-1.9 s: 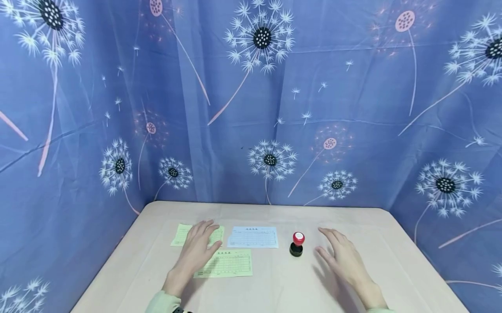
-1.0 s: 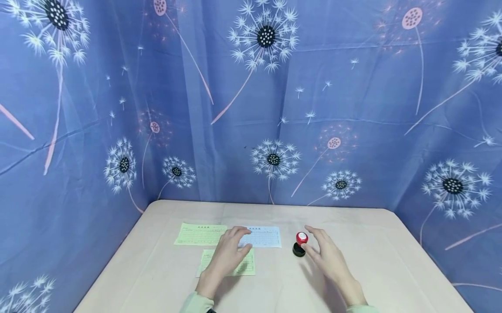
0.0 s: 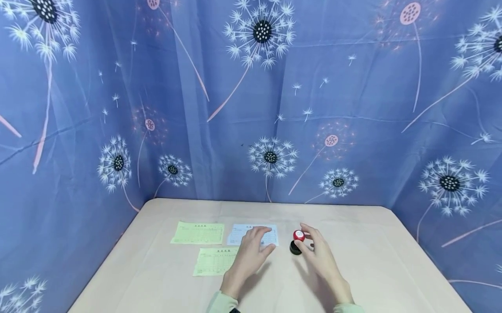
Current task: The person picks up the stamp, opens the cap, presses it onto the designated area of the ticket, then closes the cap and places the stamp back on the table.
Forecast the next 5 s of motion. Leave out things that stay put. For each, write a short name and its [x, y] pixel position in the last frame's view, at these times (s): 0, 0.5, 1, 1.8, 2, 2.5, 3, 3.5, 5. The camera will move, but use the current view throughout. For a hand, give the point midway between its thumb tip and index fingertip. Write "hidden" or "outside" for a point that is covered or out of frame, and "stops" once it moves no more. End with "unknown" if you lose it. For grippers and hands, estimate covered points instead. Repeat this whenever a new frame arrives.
round black stamp cap: [295, 250] [295, 250] [295, 250] [292, 244] [291, 244] [287, 244] [285, 242] stops
left hand: [275, 237] [279, 240] [282, 241] [284, 242] [283, 242] [283, 241] [287, 242] stops

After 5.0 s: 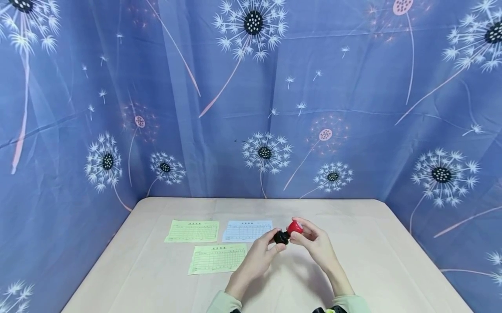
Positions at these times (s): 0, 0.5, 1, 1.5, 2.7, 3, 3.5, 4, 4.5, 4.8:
red-handled stamp: [291, 231] [291, 231] [293, 229] [302, 227] [307, 225] stops
round black stamp cap: [278, 238] [277, 237] [278, 235] [278, 241] [288, 243] [288, 244] stops
left hand: [285, 235] [285, 234] [286, 233] [286, 240] [293, 244] [294, 244] [296, 246] [294, 247] [294, 245] [288, 243]
right hand: [296, 226] [296, 226] [298, 225] [310, 222] [314, 220] stops

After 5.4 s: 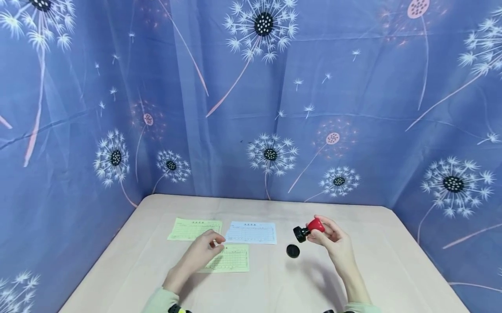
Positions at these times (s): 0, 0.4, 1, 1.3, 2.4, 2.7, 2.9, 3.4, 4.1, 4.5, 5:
red-handled stamp: [310, 230] [309, 229] [310, 230] [309, 230] [301, 232] [297, 234] [294, 235] [291, 231] [282, 232] [280, 232] [275, 233]
left hand: [228, 244] [220, 244] [214, 245] [213, 246] [215, 258] stops
right hand: [317, 225] [317, 224] [317, 225] [317, 225] [308, 228] [304, 231] [301, 231] [299, 227] [288, 228] [286, 227] [279, 227]

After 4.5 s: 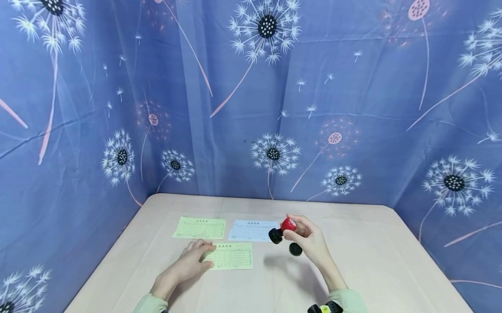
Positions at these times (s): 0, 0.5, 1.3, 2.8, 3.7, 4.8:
red-handled stamp: [283, 230] [279, 231] [264, 234] [250, 244] [244, 249] [238, 252]
right hand: [289, 224] [282, 225] [267, 229] [249, 239] [243, 244] [236, 249]

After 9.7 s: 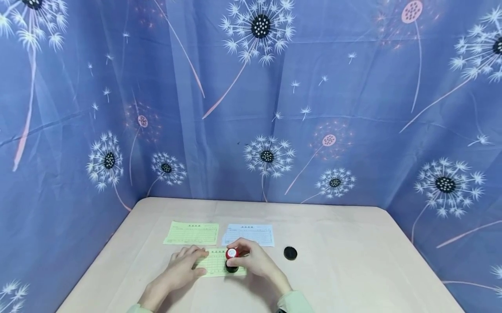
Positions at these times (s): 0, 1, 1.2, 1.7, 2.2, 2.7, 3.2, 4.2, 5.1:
red-handled stamp: [231, 258] [231, 257] [232, 257] [244, 242] [253, 241] [260, 239] [261, 242] [266, 239] [272, 236]
left hand: [212, 262] [211, 263] [212, 263] [211, 263] [209, 266] [219, 254] [230, 243] [242, 234] [242, 237]
right hand: [230, 255] [230, 255] [232, 253] [246, 237] [255, 236] [262, 234] [265, 237] [270, 233] [275, 231]

